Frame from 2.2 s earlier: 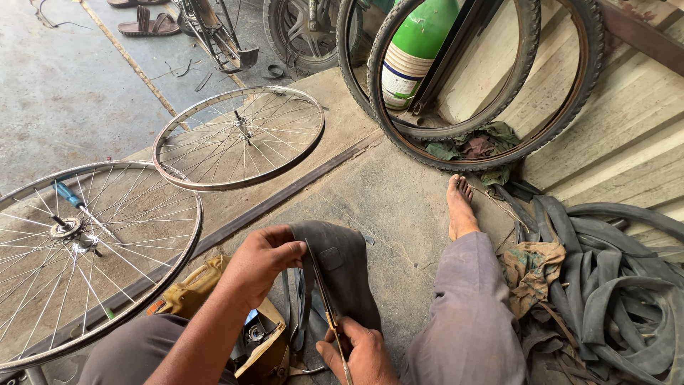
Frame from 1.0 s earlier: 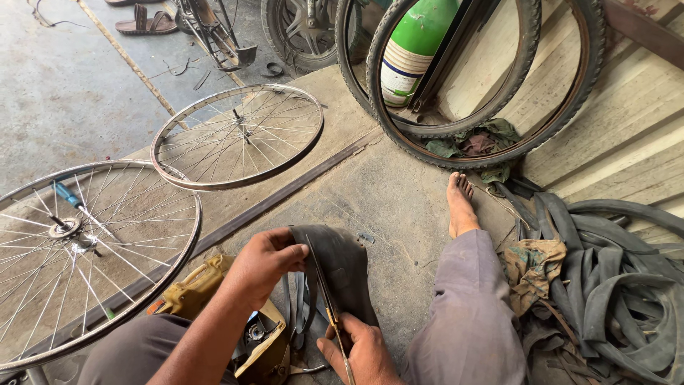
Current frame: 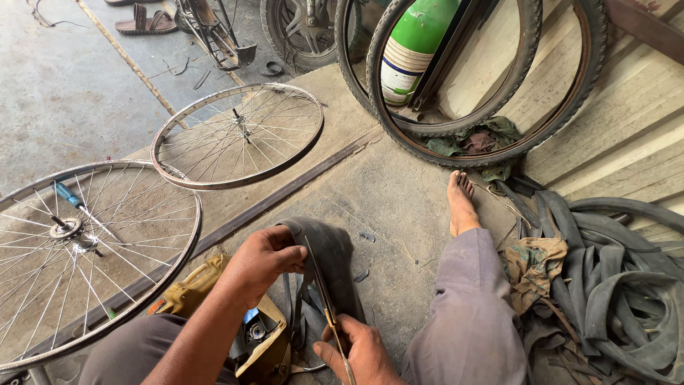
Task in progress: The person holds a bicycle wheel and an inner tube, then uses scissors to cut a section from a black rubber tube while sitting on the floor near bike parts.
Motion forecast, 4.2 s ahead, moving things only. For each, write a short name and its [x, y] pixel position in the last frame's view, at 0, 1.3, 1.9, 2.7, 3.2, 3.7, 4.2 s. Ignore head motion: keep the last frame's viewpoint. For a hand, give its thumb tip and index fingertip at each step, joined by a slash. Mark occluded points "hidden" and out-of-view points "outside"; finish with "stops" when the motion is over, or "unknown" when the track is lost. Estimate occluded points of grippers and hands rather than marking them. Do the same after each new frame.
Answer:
black rubber inner tube piece: [331, 263] [319, 248] [328, 265] [326, 264] [330, 259] [327, 262] [325, 262]
left hand: [306, 250]/[311, 242] [293, 236]/[298, 233] [298, 239]/[302, 237] [300, 240]/[308, 249] [311, 250]/[316, 258] [303, 240]/[309, 246] [301, 238]/[310, 243]

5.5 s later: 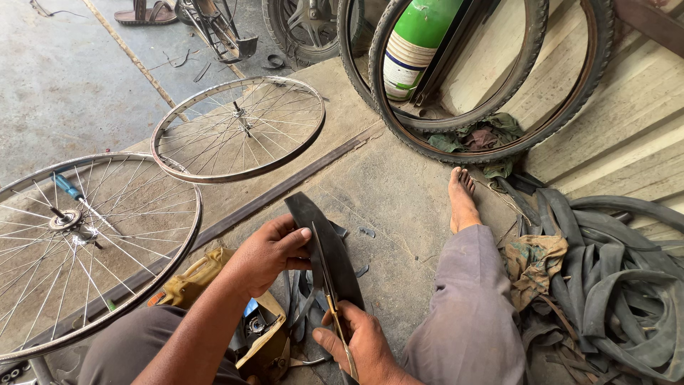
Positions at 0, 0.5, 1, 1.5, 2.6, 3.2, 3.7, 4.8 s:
black rubber inner tube piece: [330, 252] [326, 251] [333, 255] [331, 256] [333, 264] [331, 268] [332, 275] [331, 279]
left hand: [307, 228]/[317, 229] [299, 222]/[311, 217] [307, 228]/[315, 228] [303, 227]/[314, 222] [308, 232]/[317, 233] [305, 230]/[310, 240] [305, 234]/[312, 244] [309, 242]/[322, 237]

